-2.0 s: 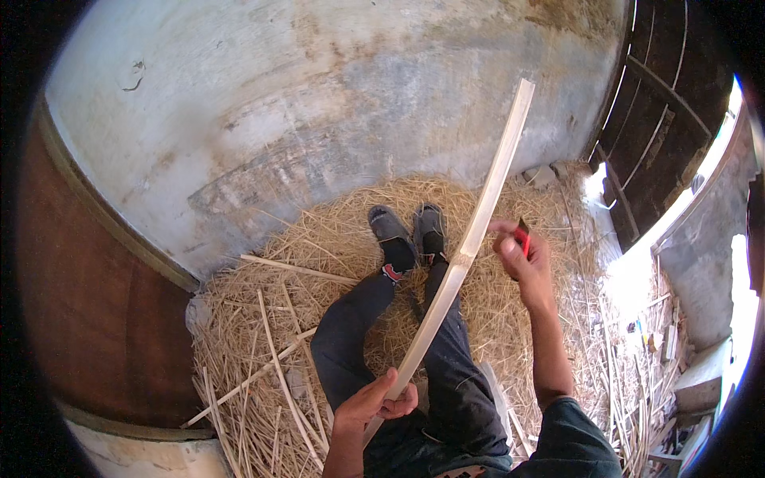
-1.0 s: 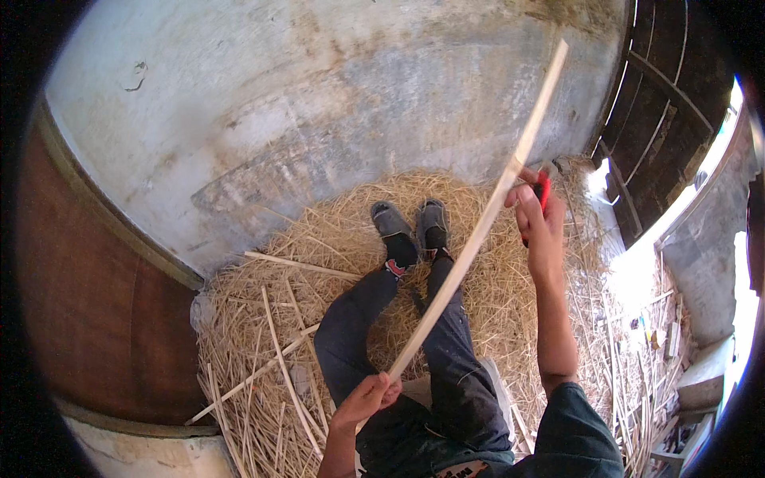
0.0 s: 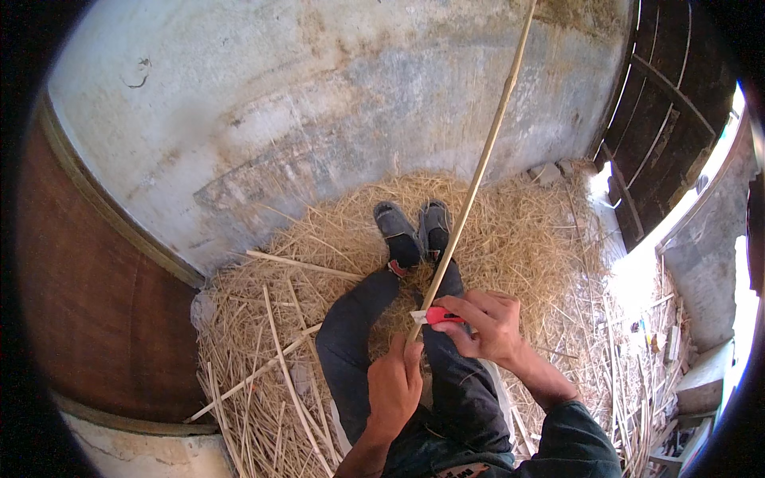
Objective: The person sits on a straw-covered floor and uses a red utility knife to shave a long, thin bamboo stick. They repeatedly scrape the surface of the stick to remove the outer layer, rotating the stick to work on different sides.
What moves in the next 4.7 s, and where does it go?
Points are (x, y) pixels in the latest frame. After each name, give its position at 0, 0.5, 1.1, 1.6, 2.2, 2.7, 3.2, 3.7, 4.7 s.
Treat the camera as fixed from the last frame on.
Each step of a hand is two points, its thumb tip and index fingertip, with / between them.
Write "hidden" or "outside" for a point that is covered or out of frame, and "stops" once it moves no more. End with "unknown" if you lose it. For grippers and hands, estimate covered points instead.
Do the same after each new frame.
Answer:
long bamboo stick: (482, 167) (482, 174) (508, 206) (510, 227) (500, 235) (467, 239) (474, 253) (439, 260) (467, 168)
red utility knife: (441, 315) (445, 304) (513, 240) (555, 198) (552, 190) (542, 235) (544, 218) (560, 218) (441, 320)
left hand: (417, 342)/(412, 352) (413, 346)/(407, 359) (404, 376)/(397, 379) (379, 393)/(370, 397) (363, 393)/(353, 402) (331, 386)/(321, 390) (327, 388)/(316, 390) (309, 388)/(302, 390) (425, 347)/(414, 348)
right hand: (437, 328)/(441, 304) (448, 304)/(454, 285) (502, 245)/(510, 229) (539, 206)/(547, 195) (549, 196)/(544, 191) (525, 244)/(518, 233) (524, 216)/(520, 213) (544, 220)/(538, 219) (435, 334)/(438, 310)

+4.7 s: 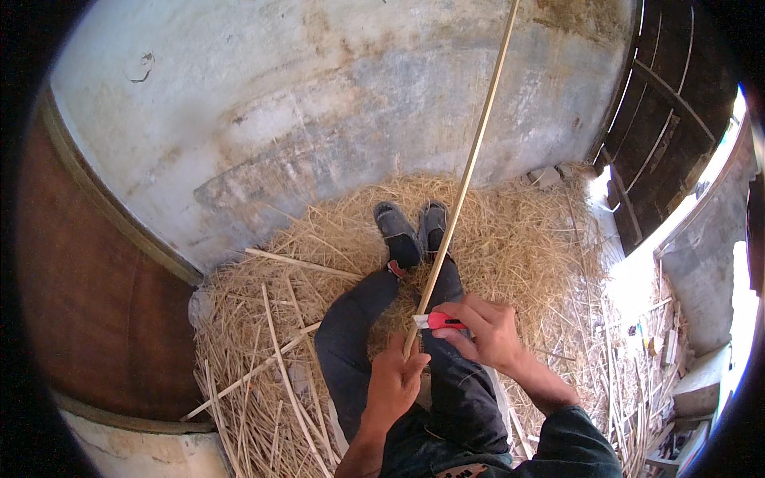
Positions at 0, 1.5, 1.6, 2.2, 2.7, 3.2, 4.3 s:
long bamboo stick: (470, 170) (486, 182) (487, 176) (488, 176) (499, 217) (481, 174) (439, 203)
red utility knife: (442, 320) (461, 309) (452, 324) (449, 313) (561, 175) (521, 260) (588, 262)
left hand: (426, 348)/(415, 348) (425, 351)/(411, 353) (430, 345)/(416, 346) (428, 338)/(412, 346) (410, 376)/(402, 387) (407, 351)/(403, 359) (360, 345)/(352, 351)
right hand: (436, 334)/(440, 311) (459, 313)/(463, 297) (445, 332)/(450, 314) (445, 320)/(452, 302) (558, 180)/(555, 181) (503, 254)/(504, 236) (579, 248)/(569, 245)

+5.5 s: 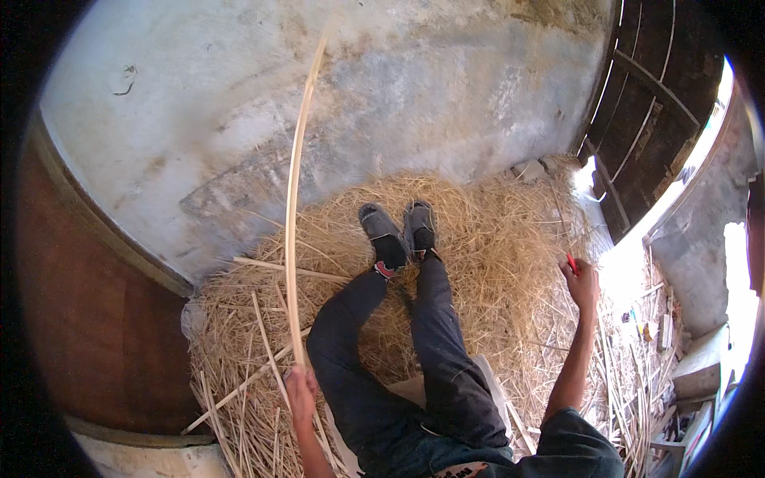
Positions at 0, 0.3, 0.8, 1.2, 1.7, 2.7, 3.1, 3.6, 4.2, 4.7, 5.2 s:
long bamboo stick: (293, 191) (391, 182) (468, 170) (441, 172) (458, 168) (454, 173) (471, 166) (477, 176) (449, 205) (455, 179) (461, 175)
red utility knife: (573, 264) (504, 277) (481, 283) (441, 324) (427, 332) (441, 327) (433, 329) (465, 267) (469, 279) (473, 288) (475, 278)
left hand: (291, 366)/(309, 382) (366, 341)/(399, 368) (426, 351)/(435, 364) (425, 348)/(423, 358) (423, 343)/(423, 352) (423, 351)/(420, 355) (432, 344)/(421, 347) (429, 359)/(417, 364) (389, 379)/(391, 402) (408, 336)/(409, 371) (433, 340)/(415, 345)
right hand: (561, 262)/(569, 263) (480, 277)/(471, 261) (439, 287)/(433, 276) (435, 336)/(440, 311) (427, 340)/(430, 318) (435, 337)/(439, 317) (431, 338)/(435, 318) (455, 275)/(459, 260) (506, 260)/(508, 256) (446, 294)/(436, 281) (442, 276)/(440, 267)

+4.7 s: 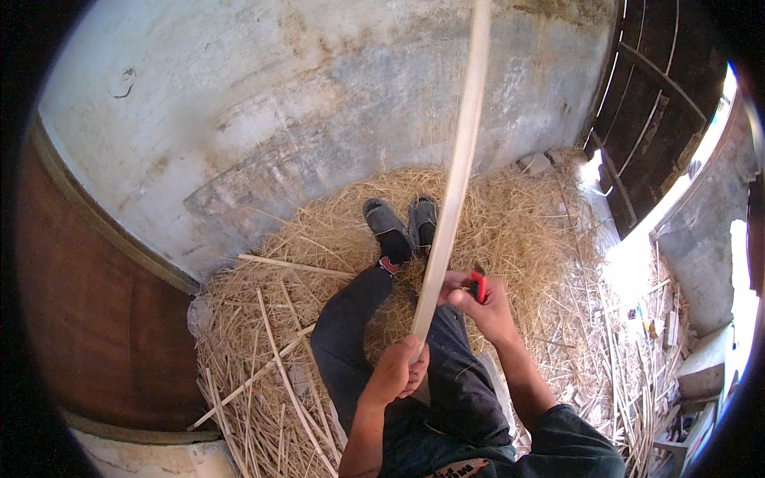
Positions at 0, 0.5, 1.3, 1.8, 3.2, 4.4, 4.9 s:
long bamboo stick: (460, 173) (466, 170) (470, 165) (476, 168) (484, 173) (437, 191) (420, 174)
red utility knife: (478, 286) (481, 276) (442, 316) (475, 259) (450, 318) (512, 270) (450, 324)
left hand: (412, 334)/(412, 369) (437, 338)/(419, 343) (426, 333)/(409, 343) (422, 348)/(410, 353) (423, 346)/(412, 360) (399, 370)/(399, 382) (424, 340)/(413, 342)
right hand: (450, 291)/(441, 278) (446, 273)/(444, 264) (438, 326)/(441, 306) (474, 265)/(478, 250) (440, 329)/(447, 312) (502, 273)/(511, 273) (441, 337)/(444, 314)

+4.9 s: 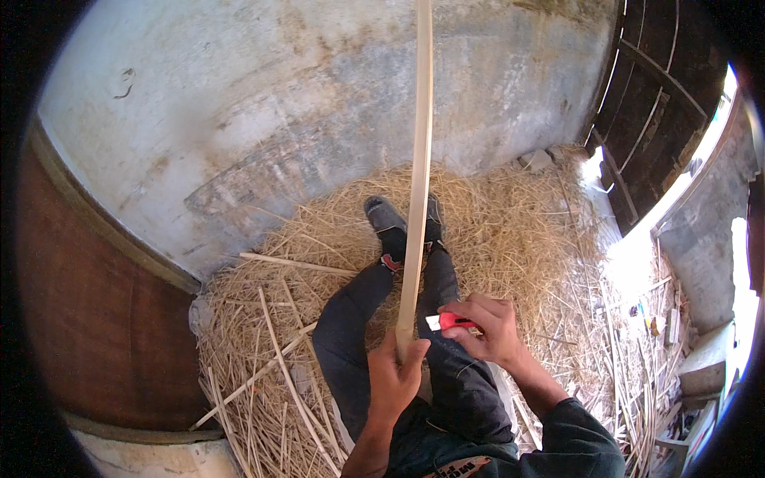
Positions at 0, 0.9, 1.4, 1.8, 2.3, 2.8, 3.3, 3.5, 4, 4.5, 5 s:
long bamboo stick: (421, 171) (453, 168) (504, 219) (470, 202) (486, 178) (486, 169) (492, 167) (495, 167) (502, 170) (513, 215) (518, 197)
red utility knife: (452, 321) (437, 323) (537, 175) (506, 241) (482, 273) (479, 284) (447, 327) (448, 326) (469, 303) (553, 207) (512, 262)
left hand: (426, 337)/(415, 339) (432, 335)/(416, 341) (434, 385)/(419, 386) (417, 370)/(416, 380) (416, 352)/(418, 370) (426, 341)/(427, 344) (440, 333)/(428, 330) (441, 332)/(426, 329) (439, 337)/(426, 338) (424, 375)/(411, 376) (424, 358)/(411, 360)
right hand: (443, 334)/(445, 312) (436, 331)/(437, 315) (533, 172)/(536, 169) (500, 244)/(490, 241) (454, 277)/(452, 254) (468, 294)/(469, 274) (441, 338)/(446, 315) (442, 338)/(447, 315) (461, 308)/(465, 295) (554, 206)/(545, 204) (485, 263)/(488, 249)

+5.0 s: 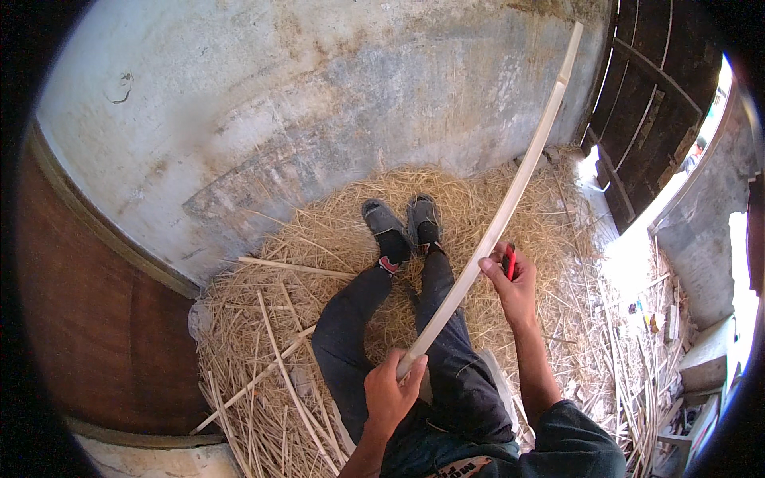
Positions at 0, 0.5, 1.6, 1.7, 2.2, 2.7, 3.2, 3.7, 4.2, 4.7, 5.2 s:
long bamboo stick: (514, 197) (504, 172) (496, 170) (498, 170) (511, 178) (519, 216) (518, 206) (465, 189) (435, 184) (501, 176) (524, 177)
red utility knife: (509, 262) (473, 303) (453, 319) (454, 319) (507, 256) (540, 220) (538, 242) (548, 249) (526, 276) (501, 288) (502, 285)
left hand: (423, 358)/(410, 360) (442, 344)/(421, 342) (440, 331)/(423, 334) (439, 332)/(423, 335) (441, 350)/(427, 357) (424, 376)/(410, 380) (419, 372)/(407, 376) (396, 364)/(389, 369) (388, 360)/(387, 362) (423, 347)/(420, 347) (431, 331)/(446, 333)
right hand: (482, 262)/(485, 249) (458, 315)/(464, 295) (447, 328)/(452, 310) (446, 328)/(452, 309) (498, 256)/(504, 248) (538, 221)/(529, 217) (517, 238)/(514, 235) (530, 244)/(528, 240) (522, 283)/(528, 277) (470, 292)/(466, 270) (470, 282)/(463, 275)

